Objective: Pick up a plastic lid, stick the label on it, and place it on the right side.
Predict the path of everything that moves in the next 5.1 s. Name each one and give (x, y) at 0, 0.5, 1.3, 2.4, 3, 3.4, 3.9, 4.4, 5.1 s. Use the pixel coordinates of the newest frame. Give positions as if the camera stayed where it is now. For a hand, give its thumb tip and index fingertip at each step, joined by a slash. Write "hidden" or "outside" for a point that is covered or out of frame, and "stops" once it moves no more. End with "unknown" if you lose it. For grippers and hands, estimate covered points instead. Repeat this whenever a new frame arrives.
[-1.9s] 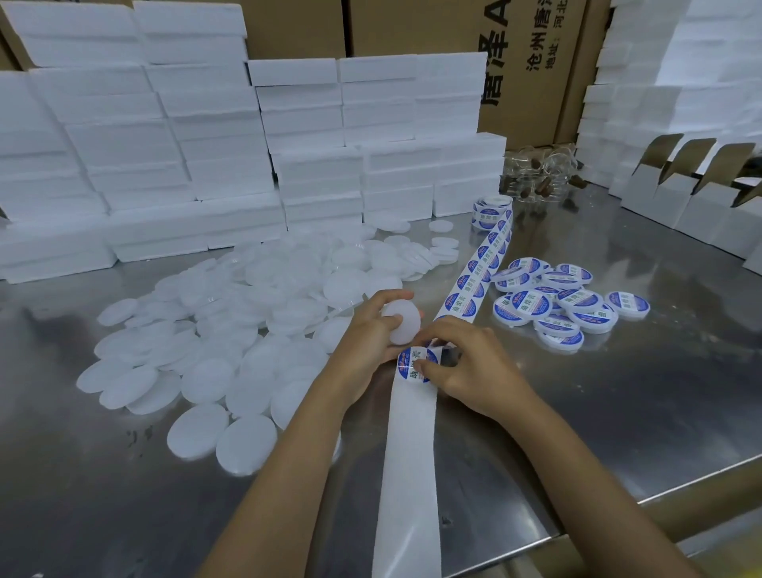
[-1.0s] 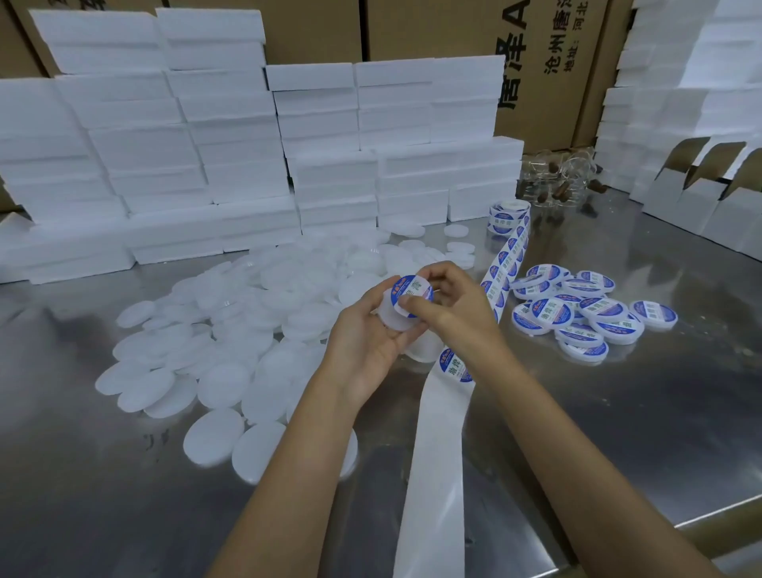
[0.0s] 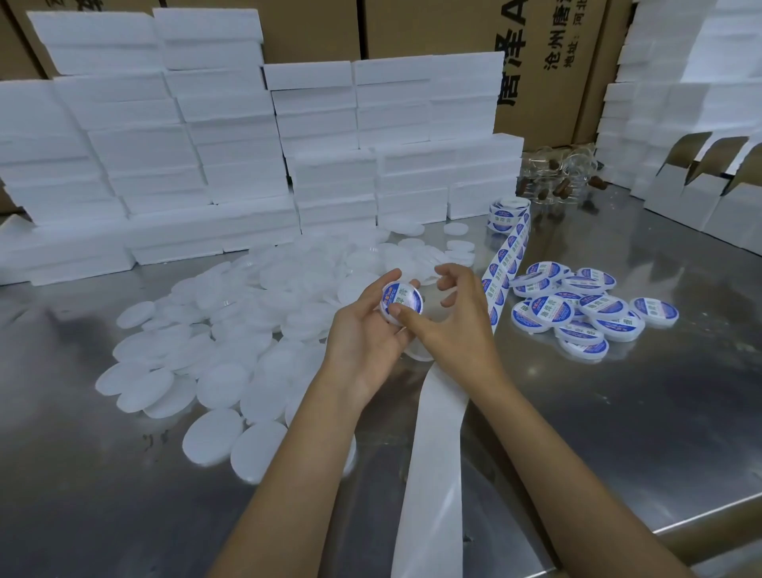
white round plastic lid: (401, 303) (413, 306) (410, 301) (410, 314) (401, 305) (448, 278) (560, 302) (553, 307) (553, 307)
white round plastic lid: hidden hidden hidden hidden (420, 344) (420, 344) (420, 344) (421, 342) (394, 300)
round blue and white label: (401, 301) (413, 306) (411, 298) (410, 314) (401, 304) (448, 276) (560, 301) (553, 306) (553, 306)
left hand: (391, 293)/(403, 281) (404, 291)/(422, 279) (395, 288)/(411, 273) (405, 293)/(413, 286) (402, 294)/(383, 294) (379, 280)/(383, 271) (367, 295)/(368, 282) (353, 302)/(354, 284) (400, 302)/(405, 271)
right hand: (392, 306)/(433, 270) (429, 284)/(431, 315) (403, 299)/(428, 327) (423, 296)/(424, 323) (407, 308)/(429, 343) (455, 283)/(453, 318) (556, 291)/(528, 304) (413, 357)/(425, 335) (444, 299)/(438, 303)

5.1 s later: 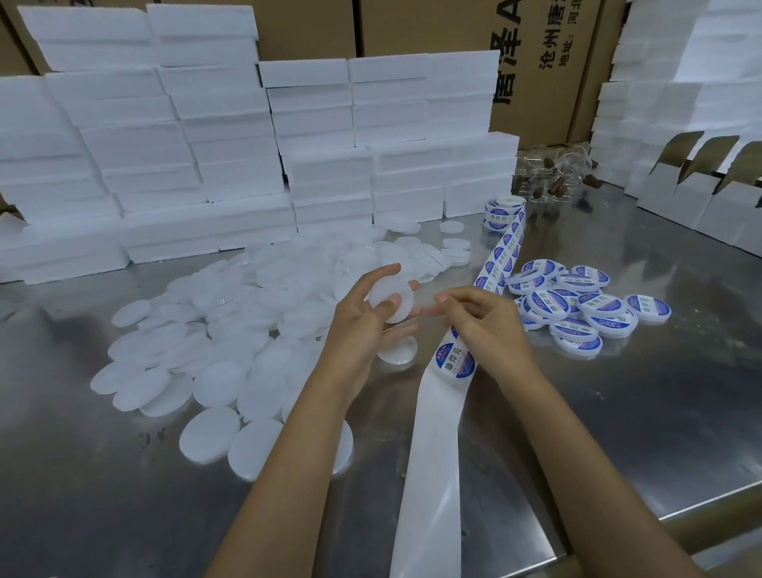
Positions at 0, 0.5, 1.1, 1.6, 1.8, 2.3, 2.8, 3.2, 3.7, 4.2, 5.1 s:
white round plastic lid: (391, 298) (398, 316) (404, 309) (408, 319) (397, 315) (400, 310) (396, 305) (404, 305) (410, 311) (399, 305) (409, 317)
long paper strip of blue labels: (445, 384) (418, 390) (425, 387) (433, 375) stops
round blue and white label: (455, 360) (427, 371) (428, 368) (461, 308) (427, 299) (402, 306) (396, 303) (404, 304) (410, 310) (399, 304) (409, 317)
left hand: (396, 299)/(401, 269) (403, 313)/(412, 292) (411, 306)/(423, 285) (407, 297)/(424, 297) (408, 300)/(418, 298) (392, 297)/(412, 290) (390, 291)/(406, 283) (400, 289)/(419, 282) (370, 278)/(419, 288) (394, 288)/(411, 284) (408, 293)/(421, 293)
right hand: (441, 297)/(434, 301) (423, 365)/(423, 347) (423, 367)/(427, 355) (454, 317)/(473, 304) (421, 307)/(438, 289) (395, 313)/(411, 293) (386, 309)/(423, 269) (393, 298)/(425, 309) (397, 296)/(420, 311) (383, 315)/(412, 305) (425, 298)/(428, 315)

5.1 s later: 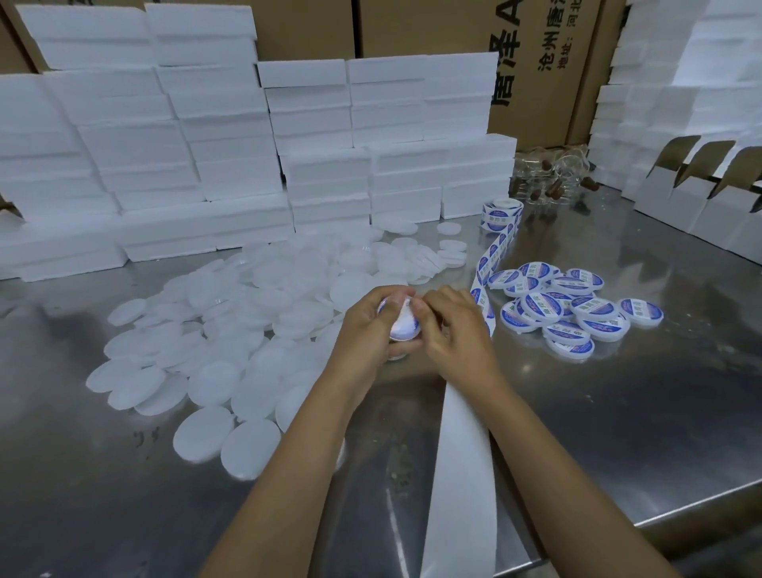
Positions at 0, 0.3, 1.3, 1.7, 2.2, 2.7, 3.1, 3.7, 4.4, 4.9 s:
white round plastic lid: (401, 319) (401, 310) (593, 312) stops
white round plastic lid: hidden hidden (392, 345) (392, 345) (392, 314) (373, 303) (372, 311) (383, 327) (388, 331) (378, 327)
long paper strip of blue labels: (463, 396) (463, 396) (463, 396) (463, 396) (463, 396) (484, 399) (388, 397) (374, 399) (390, 373) (411, 390)
round blue and white label: (401, 319) (401, 309) (593, 311) stops
round blue and white label: (489, 364) (489, 364) (489, 364) (489, 364) (456, 366) (424, 368) (398, 369) (389, 382) (404, 340) (401, 306)
left hand: (402, 295)/(415, 295) (422, 328)/(418, 292) (367, 307)/(377, 281) (349, 304)/(364, 288) (371, 299)/(371, 278) (373, 301)/(374, 275) (380, 312)/(384, 288) (385, 315)/(398, 304) (379, 307)/(397, 312) (377, 302)/(398, 309)
right hand: (418, 300)/(421, 317) (422, 294)/(421, 319) (562, 280)/(555, 320) (483, 285)/(491, 300) (405, 312)/(400, 319) (487, 322)/(479, 326) (400, 370)/(393, 350) (390, 370)/(398, 359) (411, 333)/(412, 331) (393, 310)/(401, 294)

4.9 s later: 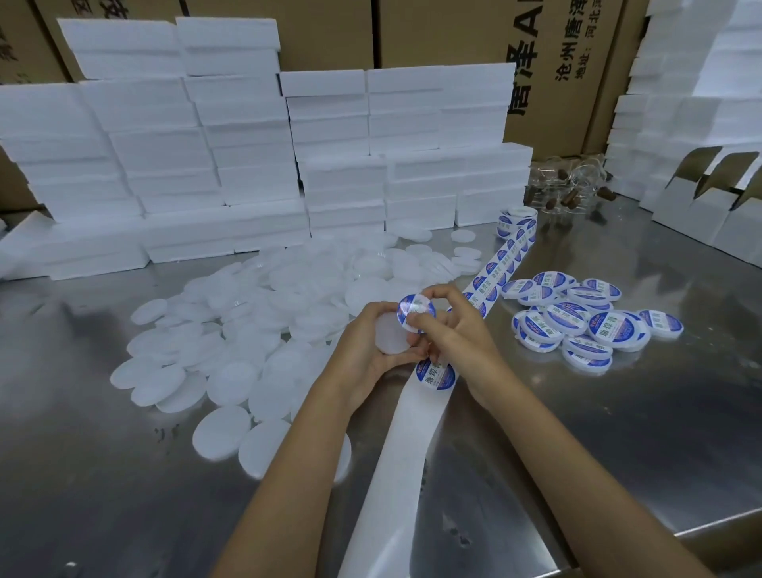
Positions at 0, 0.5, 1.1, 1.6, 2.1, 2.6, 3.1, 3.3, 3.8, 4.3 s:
white round plastic lid: (393, 333) (410, 328) (406, 320) (411, 321) (409, 319) (416, 317) (420, 318) (409, 310) (423, 319) (423, 310)
left hand: (393, 308)/(413, 316) (378, 287)/(424, 306) (378, 286)/(418, 297) (390, 290)/(422, 298) (402, 301)/(419, 295) (406, 298)/(425, 290) (429, 318)/(420, 294) (411, 301)/(394, 295) (409, 299)/(418, 293) (423, 310)/(420, 285)
right hand: (409, 316)/(417, 300) (404, 329)/(412, 313) (396, 323)/(434, 310) (430, 308)/(425, 321) (429, 313)/(428, 332) (424, 309)/(426, 347) (439, 294)/(447, 334) (412, 310)/(432, 345) (419, 314)/(452, 350) (431, 302)/(435, 342)

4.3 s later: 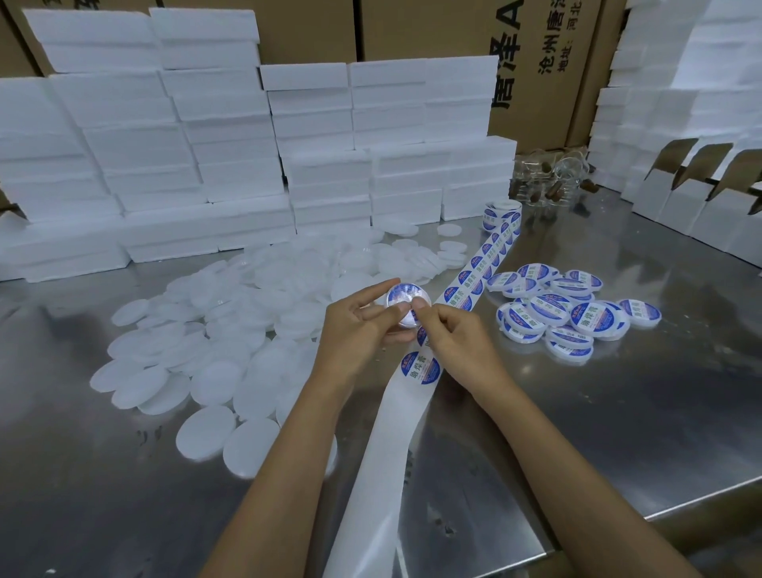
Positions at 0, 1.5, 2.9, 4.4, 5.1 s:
white round plastic lid: (407, 305) (608, 323) stops
white round plastic lid: hidden (354, 341) (386, 318) stops
round blue and white label: (407, 304) (608, 322) stops
round blue and white label: (420, 367) hidden (410, 367) (392, 312) (389, 312)
left hand: (407, 305)/(404, 280) (287, 291)/(294, 283) (380, 313)/(394, 295) (353, 286)/(393, 293) (368, 279)/(402, 291)
right hand: (415, 297)/(420, 336) (332, 352)/(345, 333) (411, 362)/(407, 351) (381, 317)/(399, 296) (383, 316)/(408, 288)

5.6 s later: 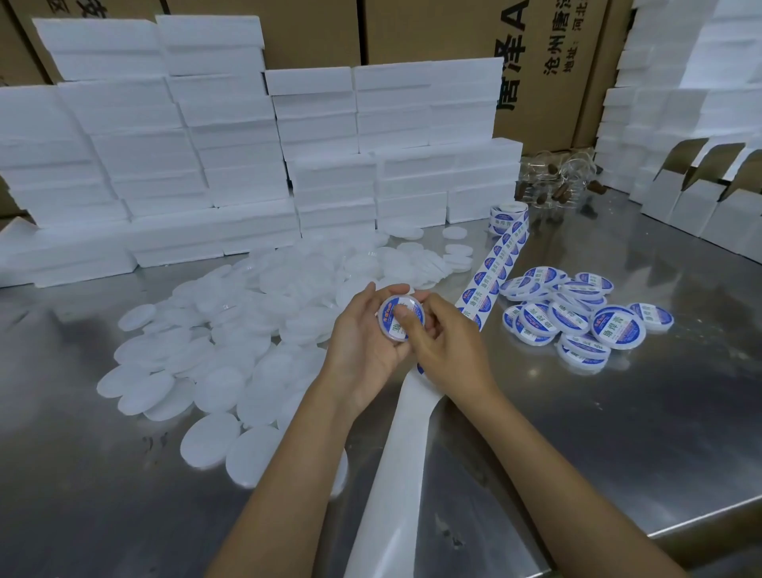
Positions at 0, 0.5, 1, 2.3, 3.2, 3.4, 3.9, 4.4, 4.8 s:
white round plastic lid: (401, 318) (413, 323) (401, 318) (400, 314) (560, 319) (576, 321) stops
white round plastic lid: hidden hidden hidden hidden hidden (364, 347) (354, 347) (379, 311) (367, 314)
round blue and white label: (401, 317) (413, 323) (401, 317) (400, 313) (560, 318) (576, 320) stops
left hand: (377, 288)/(411, 295) (396, 290)/(427, 303) (379, 287)/(410, 295) (392, 289)/(394, 306) (369, 303)/(385, 296) (321, 305)/(334, 287) (287, 308)/(296, 286) (367, 293)/(371, 290) (371, 310)/(378, 293)
right hand: (399, 307)/(405, 320) (418, 300)/(419, 329) (397, 316)/(425, 338) (409, 308)/(419, 342) (536, 304)/(515, 303) (488, 300)/(476, 302) (341, 359)/(344, 337) (378, 319)/(398, 311) (444, 328)/(447, 318)

